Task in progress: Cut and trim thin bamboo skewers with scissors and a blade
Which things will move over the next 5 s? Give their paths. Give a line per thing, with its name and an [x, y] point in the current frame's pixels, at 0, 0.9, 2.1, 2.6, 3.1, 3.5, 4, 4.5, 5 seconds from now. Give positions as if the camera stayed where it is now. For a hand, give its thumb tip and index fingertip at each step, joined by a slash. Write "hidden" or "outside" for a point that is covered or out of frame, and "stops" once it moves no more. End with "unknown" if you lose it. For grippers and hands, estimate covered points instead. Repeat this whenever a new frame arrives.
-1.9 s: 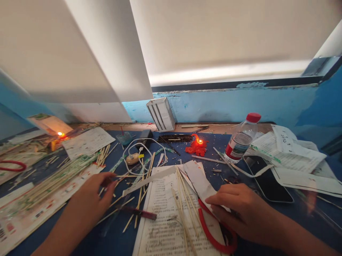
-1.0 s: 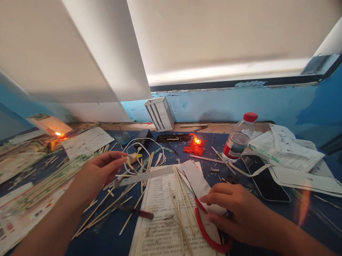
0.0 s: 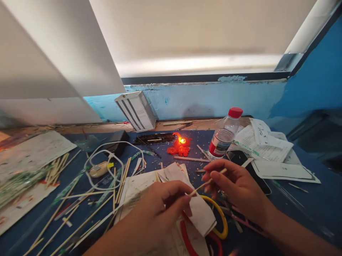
short bamboo skewer: [207, 183] [164, 150] [105, 140] [111, 141] [108, 139] [163, 148] [151, 144] [140, 140] [153, 151]
red and yellow scissors: [202, 226] [202, 226] [202, 226] [202, 226] [202, 226] [202, 226] [202, 226] [202, 226] [188, 212]
long folded white paper: [194, 203] [194, 203] [194, 203] [194, 203] [194, 203] [188, 198] [215, 166] [215, 196] [202, 194]
white card with dark outline: [284, 171] [284, 171] [287, 172] [285, 175] [283, 178] [280, 180] stops
left hand: [193, 197]/[199, 204] [163, 169]/[169, 172] [117, 156]/[121, 166] [122, 158]/[126, 165] [123, 158]/[124, 164] [157, 161]/[157, 170] unknown
right hand: [210, 173]/[205, 170] [284, 132]/[274, 140] [274, 182]/[264, 170] unknown

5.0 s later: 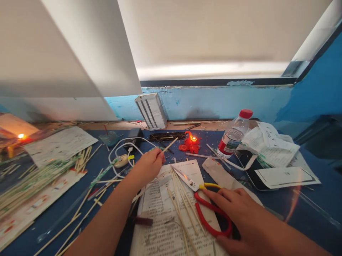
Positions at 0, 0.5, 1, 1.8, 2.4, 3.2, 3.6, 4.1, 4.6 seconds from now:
short bamboo skewer: [169, 146] [173, 147] [166, 130] [164, 131] [147, 140] [195, 160] [200, 169] [203, 167] [204, 165]
small knife with dark red handle: [141, 221] [141, 221] [141, 221] [133, 227] [210, 161] [210, 177] [202, 180] stops
red and yellow scissors: [203, 198] [215, 192] [205, 192] [213, 194] stops
left hand: [166, 153]/[165, 162] [173, 152]/[171, 160] [165, 141]/[167, 149] [167, 144]/[170, 147] [154, 139]/[155, 137] [204, 167]/[201, 173] [210, 176]/[207, 181] [212, 178]/[213, 187] [211, 179]/[215, 191]
right hand: [218, 236]/[200, 195] [234, 233]/[215, 174] [220, 238]/[202, 188] [143, 233]/[143, 223] [225, 166]/[223, 173] [218, 177]/[208, 177] [217, 182]/[203, 176] [217, 184]/[204, 179] [220, 183]/[207, 173]

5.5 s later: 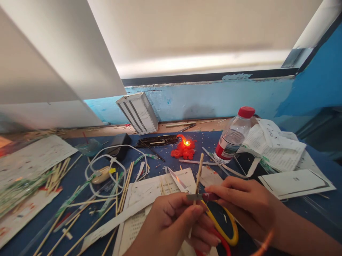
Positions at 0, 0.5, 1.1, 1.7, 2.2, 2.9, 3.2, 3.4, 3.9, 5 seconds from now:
small knife with dark red handle: [201, 197] [201, 201] [200, 193] [200, 205] [200, 195] [201, 193] [201, 192] [201, 193] [201, 195] [201, 192]
left hand: [207, 206]/[209, 216] [210, 208]/[210, 206] [206, 209]/[212, 218] [209, 209]/[206, 207] [208, 210]/[212, 215] [208, 209]/[213, 220] [208, 209]/[212, 219] [207, 210]/[215, 220] [202, 206]/[207, 211] [211, 210]/[216, 219]
right hand: [222, 203]/[206, 195] [220, 207]/[204, 201] [220, 202]/[204, 189] [221, 208]/[204, 200] [221, 204]/[203, 192] [222, 202]/[206, 188] [222, 200]/[206, 188] [220, 202]/[206, 187] [221, 206]/[203, 193] [221, 202]/[207, 186]

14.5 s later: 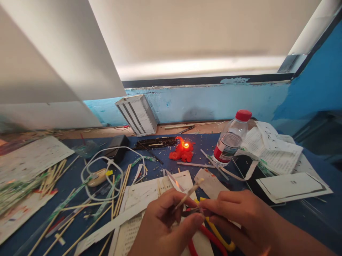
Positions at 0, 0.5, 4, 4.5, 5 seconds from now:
short bamboo skewer: [185, 198] [149, 163] hidden hidden hidden
small knife with dark red handle: [199, 210] [196, 220] [214, 178] [201, 193] [208, 185]
left hand: [202, 209]/[195, 210] [166, 172]/[159, 189] unknown
right hand: [213, 219]/[200, 216] [211, 225]/[201, 226] [225, 192]/[214, 181] [215, 204]/[200, 193] [221, 194]/[209, 185]

